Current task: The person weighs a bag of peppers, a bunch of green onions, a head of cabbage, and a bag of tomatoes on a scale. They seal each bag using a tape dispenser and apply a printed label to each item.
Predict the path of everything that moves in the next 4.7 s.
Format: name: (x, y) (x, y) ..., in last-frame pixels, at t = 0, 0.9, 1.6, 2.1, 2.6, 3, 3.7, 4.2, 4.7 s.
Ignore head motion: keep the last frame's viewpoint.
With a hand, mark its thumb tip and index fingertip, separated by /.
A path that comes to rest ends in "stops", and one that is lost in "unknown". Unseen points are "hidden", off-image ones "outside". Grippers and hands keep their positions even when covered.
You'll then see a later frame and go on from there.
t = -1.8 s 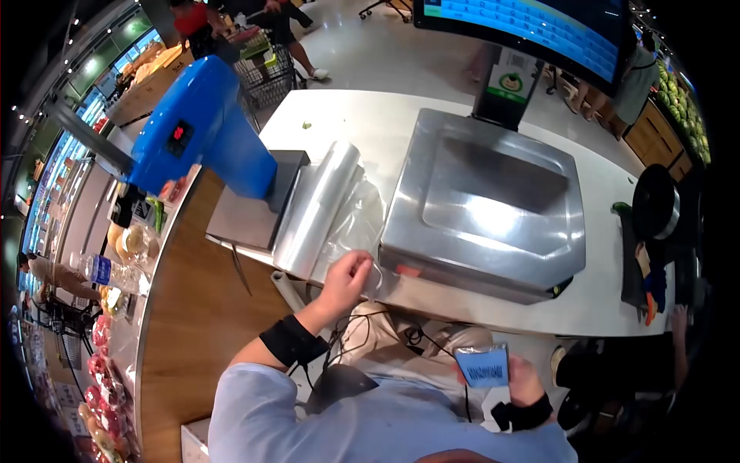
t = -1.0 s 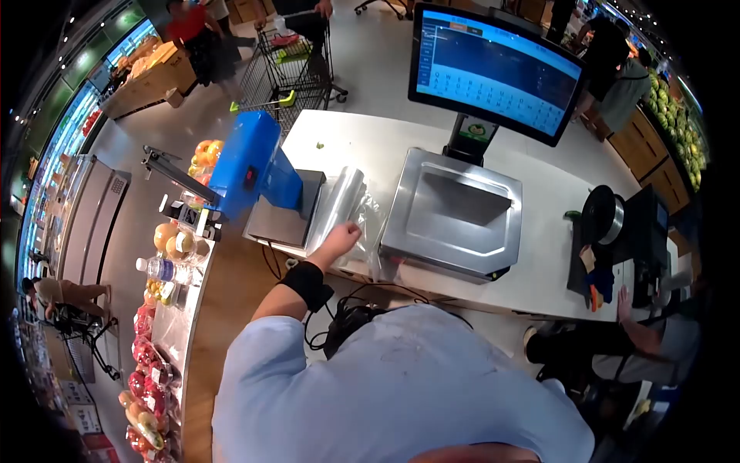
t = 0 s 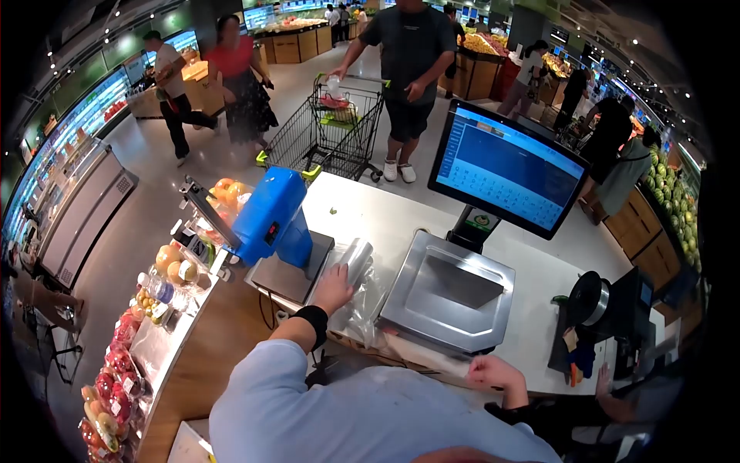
bag of red peppers: (334, 97) (334, 97) (334, 97) (388, 218) (375, 210) (359, 209) (459, 286) stops
left hand: (351, 286)/(345, 266) (345, 283)/(338, 264) (345, 283)/(338, 265) (344, 280)/(337, 262) (343, 280)/(336, 262) (308, 226)/(335, 231) (428, 308)/(433, 289) (440, 268)/(440, 245) (467, 182)/(468, 170)
right hand: (469, 376)/(471, 378) (338, 184)/(341, 189) (372, 165)/(392, 159) (376, 193)/(407, 173) (380, 177)/(380, 185) (404, 162)/(395, 167) (505, 261)/(501, 250) (541, 317)/(542, 317) (543, 318)/(530, 319)

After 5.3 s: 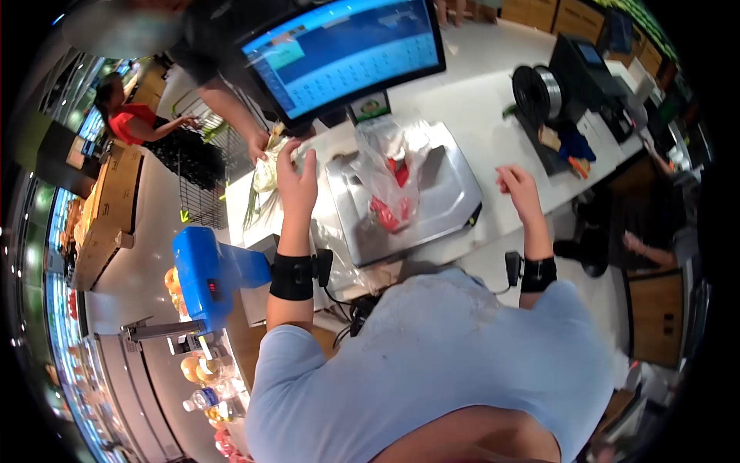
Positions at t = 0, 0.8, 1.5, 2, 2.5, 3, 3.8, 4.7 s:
bag of red peppers: (392, 185) (389, 181) (371, 182) (365, 193) (349, 189) (306, 198) (295, 250) (294, 313)
left hand: (313, 153)/(298, 142) (414, 196)/(383, 159) (332, 158)/(336, 171) (315, 163)/(319, 182) (294, 165)/(297, 177) (239, 200)/(243, 208) (200, 231)/(212, 232) (277, 299)/(274, 294)
right hand: (501, 169)/(497, 172) (407, 179)/(395, 158) (485, 223)/(486, 215) (481, 220)/(483, 217) (460, 190)/(459, 187) (328, 224)/(338, 177) (301, 273)/(277, 250) (311, 323)/(305, 299)

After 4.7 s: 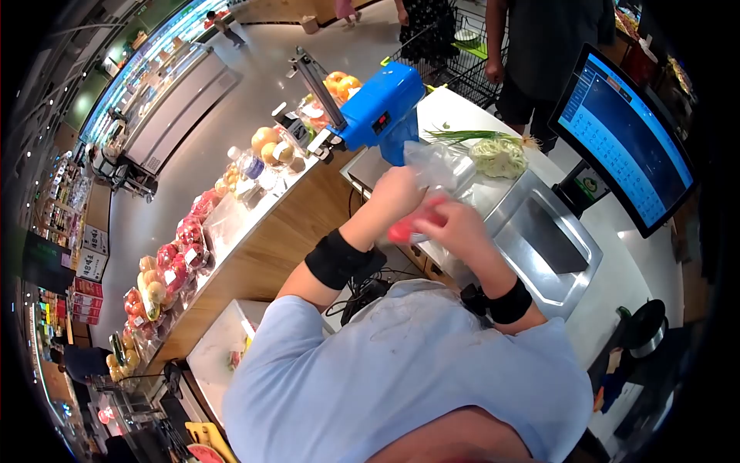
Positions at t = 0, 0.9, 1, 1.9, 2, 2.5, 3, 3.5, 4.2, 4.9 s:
bag of red peppers: (419, 211) (329, 170) (328, 169) (405, 182) (430, 171) (503, 140) (517, 135) (499, 27) stops
bunch of green onions: (480, 135) (480, 135) (480, 135) (480, 135) (480, 135) (480, 135) (477, 128) (485, 137) (519, 186) (533, 246)
left hand: (424, 189)/(424, 183) (318, 134)/(315, 137) (318, 133)/(313, 137) (405, 152)/(396, 136) (421, 150)/(413, 135) (442, 159)/(437, 158) (466, 138)/(465, 133) (492, 136)/(491, 123) (516, 181)/(521, 172) (529, 170)/(527, 164)
right hand: (419, 231)/(433, 214) (335, 159)/(335, 166) (334, 160)/(333, 161) (396, 166)/(401, 171) (427, 153)/(427, 165) (511, 129)/(508, 137) (531, 136)/(529, 147) (514, 128)/(540, 122) (529, 190)/(534, 173) (596, 275)/(606, 270)

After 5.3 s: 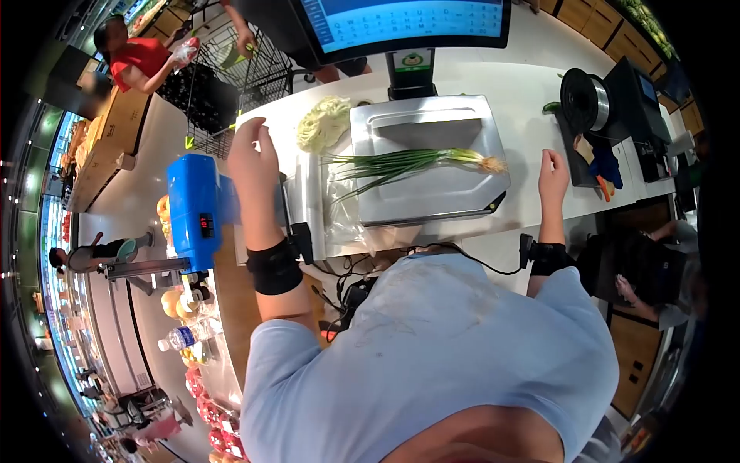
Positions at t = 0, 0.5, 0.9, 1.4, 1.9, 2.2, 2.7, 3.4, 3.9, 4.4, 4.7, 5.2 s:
clear plastic bag: hidden hidden hidden hidden hidden hidden hidden (350, 211) (346, 220) (331, 241) (346, 241) (388, 253)
left hand: (262, 127)/(260, 119) (301, 123)/(299, 109) (337, 122)/(332, 107) (420, 108)/(406, 103) (408, 89)/(402, 84) (376, 42)/(370, 35) (366, 12)/(363, 1) (304, 199)/(300, 202) (356, 245)/(348, 249) (306, 250)/(310, 265) (318, 260)/(320, 253) (322, 208)/(293, 198)
right hand: (546, 152)/(546, 152) (508, 164)/(510, 163) (500, 145)/(500, 142) (537, 106)/(534, 101) (543, 106)/(539, 104) (549, 106)/(546, 104) (569, 115)/(566, 113) (555, 140)/(552, 140) (446, 188)/(444, 184) (332, 249)/(359, 246) (315, 219)/(315, 220) (326, 245)/(329, 236)

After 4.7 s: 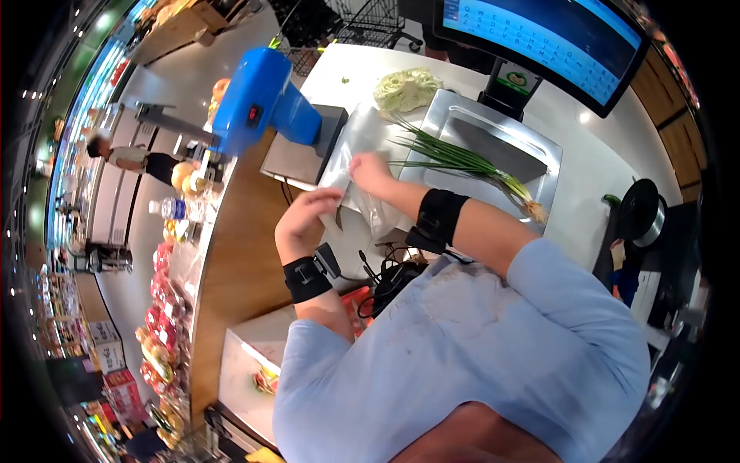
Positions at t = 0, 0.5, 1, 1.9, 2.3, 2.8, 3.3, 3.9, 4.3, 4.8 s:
bunch of green onions: (472, 163) (472, 163) (472, 163) (472, 163) (472, 163) (472, 163) (465, 161) (578, 127) (479, 195) (385, 246)
clear plastic bag: (372, 199) (408, 226) (480, 191) (504, 293) (502, 268) (492, 248) (469, 238) (465, 243) (479, 240) (473, 271)
left hand: (337, 202)/(342, 197) (366, 160)/(345, 138) (396, 169)/(405, 168) (502, 269)/(484, 270) (486, 237)/(479, 246) (431, 248)/(433, 234) (418, 236)/(405, 262) (411, 230)/(408, 242) (456, 220)/(456, 221) (404, 248)/(420, 236)
right hand: (355, 164)/(354, 166) (355, 188)/(362, 183) (522, 130)/(502, 117) (497, 226)/(482, 235) (521, 227)/(500, 218) (524, 207)/(525, 204) (499, 174)/(504, 156) (599, 157)/(588, 144) (470, 250)/(464, 245) (430, 274)/(428, 260)

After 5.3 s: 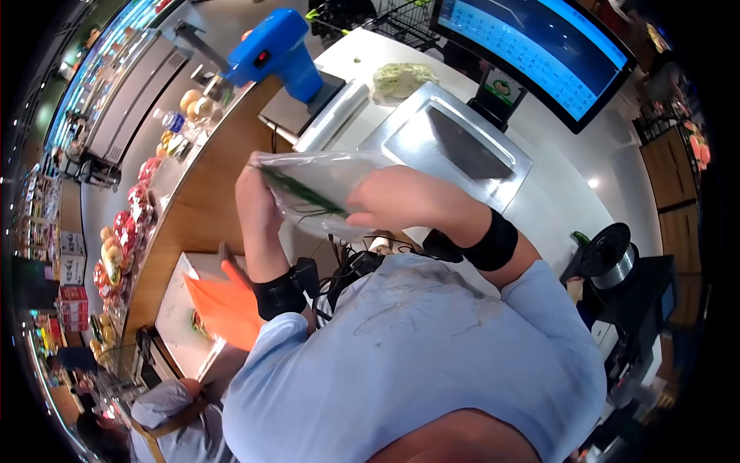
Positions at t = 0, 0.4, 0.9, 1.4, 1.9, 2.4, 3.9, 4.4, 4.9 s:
bunch of green onions: (310, 197) (283, 164) (293, 116) (331, 99) (351, 115) (353, 102) (266, 86) (264, 82) (279, 78)
clear plastic bag: (324, 191) (305, 160) (317, 119) (345, 86) (352, 121) (355, 102) (276, 77) (281, 79) (291, 72)
white printed label: hidden hidden hidden hidden (433, 181) (355, 123) hidden hidden hidden
left hand: (256, 156)/(277, 159) (242, 129)/(262, 139) (262, 91)/(277, 86) (296, 62)/(308, 62) (346, 106)/(321, 96) (356, 122)/(350, 120) (287, 106)/(286, 94) (287, 115)/(289, 105) (299, 111)/(301, 101)
right hand: (369, 216)/(382, 208) (441, 142)/(439, 137) (500, 241)/(503, 238) (461, 243)/(464, 244) (447, 182)/(449, 183) (367, 119)/(369, 119) (403, 76)/(409, 66) (398, 71)/(399, 71) (398, 71)/(396, 69)

